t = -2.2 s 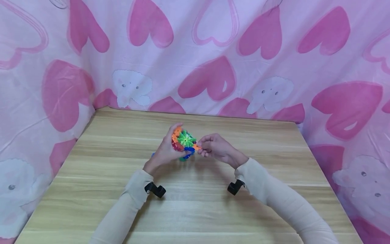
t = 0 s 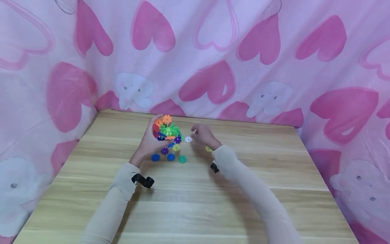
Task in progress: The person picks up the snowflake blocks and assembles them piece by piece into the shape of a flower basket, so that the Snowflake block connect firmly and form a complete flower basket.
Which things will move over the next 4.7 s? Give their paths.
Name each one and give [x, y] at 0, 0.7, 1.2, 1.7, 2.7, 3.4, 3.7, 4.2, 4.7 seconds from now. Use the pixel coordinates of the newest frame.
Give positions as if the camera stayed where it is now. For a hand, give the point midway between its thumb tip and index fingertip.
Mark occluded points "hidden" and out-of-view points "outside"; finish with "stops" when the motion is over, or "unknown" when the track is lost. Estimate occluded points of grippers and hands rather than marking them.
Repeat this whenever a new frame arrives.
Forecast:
multicolored snowflake block basket: [166, 131] [166, 137] [170, 139] [174, 141] [174, 138] [157, 135] [151, 137] [155, 139] [157, 138]
orange snowflake block: [170, 138] [169, 145] [172, 148] [176, 151] [178, 148] [159, 142] [151, 145] [154, 147] [156, 146]
white snowflake block: [188, 139] [189, 141] [187, 140] [185, 148] [185, 144] [168, 140] [161, 143] [164, 145] [165, 145]
left hand: [167, 127] [167, 134] [170, 137] [175, 139] [176, 136] [157, 130] [151, 134] [156, 136] [157, 136]
right hand: [190, 133] [188, 141] [186, 139] [185, 148] [185, 144] [176, 143] [166, 153] [166, 153] [173, 148]

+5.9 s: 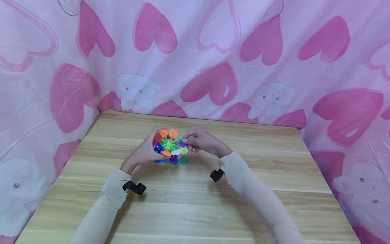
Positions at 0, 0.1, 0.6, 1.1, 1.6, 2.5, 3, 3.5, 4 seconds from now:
multicolored snowflake block basket: [167, 144] [169, 144] [172, 144] [173, 146] [175, 144] [179, 144] [178, 143] [178, 146] [179, 147]
orange snowflake block: [166, 153] [168, 153] [170, 154] [173, 156] [175, 153] [179, 154] [177, 152] [175, 156] [177, 157]
white snowflake block: [176, 152] [178, 153] [181, 153] [183, 155] [184, 151] [189, 153] [187, 151] [186, 155] [187, 157]
purple snowflake block: [182, 144] [184, 146] [187, 147] [189, 149] [190, 146] [192, 147] [192, 144] [192, 148] [193, 150]
purple snowflake block: [209, 142] [209, 142] [209, 142] [209, 142] [209, 142] [209, 142] [209, 142] [207, 142] [197, 139]
left hand: [168, 142] [169, 142] [172, 142] [174, 143] [176, 142] [180, 142] [179, 141] [179, 144] [180, 145]
right hand: [183, 142] [184, 145] [187, 147] [188, 148] [189, 146] [191, 146] [200, 134] [207, 142] [198, 138]

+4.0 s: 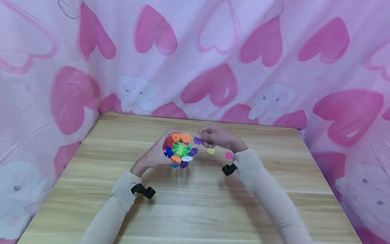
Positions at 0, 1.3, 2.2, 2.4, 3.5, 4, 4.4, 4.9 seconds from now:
multicolored snowflake block basket: [179, 149] [183, 148] [190, 148] [192, 147] [210, 160] [215, 169] [216, 171] [215, 174]
orange snowflake block: [177, 159] [181, 158] [187, 156] [188, 155] [205, 168] [211, 178] stops
white snowflake block: [187, 159] [191, 159] [197, 156] [199, 155] [215, 169] [220, 179] stops
purple snowflake block: [193, 152] [197, 152] [203, 151] [204, 151] [220, 164] [224, 174] [226, 174] [227, 174]
purple snowflake block: [197, 140] [195, 146] [203, 140] [204, 140] [221, 154] [225, 164] stops
left hand: [180, 147] [184, 146] [191, 145] [192, 144] [204, 155] [209, 166] [205, 167] [161, 159]
right hand: [198, 140] [195, 145] [195, 140] [197, 141] [216, 155] [221, 164] [224, 163] [229, 156]

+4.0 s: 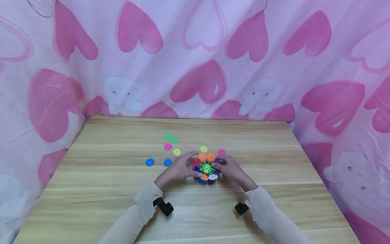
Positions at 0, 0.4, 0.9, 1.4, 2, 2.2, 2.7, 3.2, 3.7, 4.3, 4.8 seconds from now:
blue snowflake block: [150, 162] [150, 162] [150, 161] [153, 155] [182, 145] [182, 145] [174, 144] [153, 147] [152, 148] [152, 149] [155, 149]
pink snowflake block: [222, 152] [222, 152] [221, 152] [215, 140] [188, 144] [188, 144] [182, 145] [159, 143] [158, 145] [158, 145] [162, 144]
dark green snowflake block: [178, 163] [178, 163] [178, 163] [178, 163] [178, 163] [178, 163] [178, 163] [178, 163] [175, 163] [168, 141] [169, 138]
left hand: [202, 164] [198, 166] [153, 161] [156, 157] [180, 146] [181, 147] [178, 143] [163, 143] [163, 143] [165, 144] [168, 143]
right hand: [213, 162] [217, 161] [222, 154] [215, 143] [189, 144] [188, 144] [182, 144] [176, 154] [173, 161] [172, 148] [171, 141]

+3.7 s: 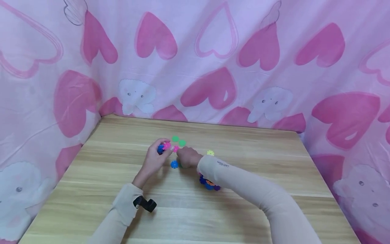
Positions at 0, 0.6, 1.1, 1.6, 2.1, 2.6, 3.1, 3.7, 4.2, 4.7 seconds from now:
blue snowflake block: [161, 148] [161, 149] [164, 149] [166, 149] [157, 148] [166, 158] [165, 159] [164, 159] [171, 164] [168, 164]
pink snowflake block: [167, 146] [167, 146] [171, 145] [172, 148] [170, 150] [168, 151] [166, 153] [165, 153] [169, 157] [166, 158]
dark green snowflake block: [182, 165] [177, 143] [178, 139] [177, 142] [168, 141] [172, 145] [170, 146] [170, 148] [171, 150] [166, 151]
yellow snowflake block: [184, 154] [184, 154] [184, 154] [184, 154] [184, 154] [182, 154] [175, 142] [174, 145] [174, 144] [168, 146]
right hand: [180, 163] [179, 150] [179, 143] [179, 147] [181, 152] [183, 155] [178, 145] [176, 147] [182, 144] [183, 145]

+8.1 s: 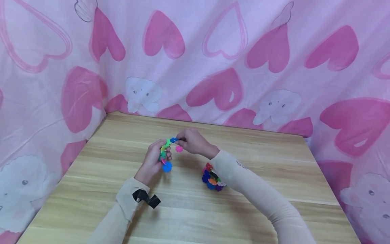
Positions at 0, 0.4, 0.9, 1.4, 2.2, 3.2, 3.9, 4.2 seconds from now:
blue snowflake block: [167, 167] [167, 167] [167, 166] [168, 167] [168, 169] [172, 169] [175, 167] [176, 166]
pink snowflake block: [179, 148] [179, 148] [179, 148] [179, 148] [179, 148] [178, 145] [173, 138] [173, 140]
light green snowflake block: hidden hidden hidden hidden [183, 141] [189, 150] [189, 150] hidden

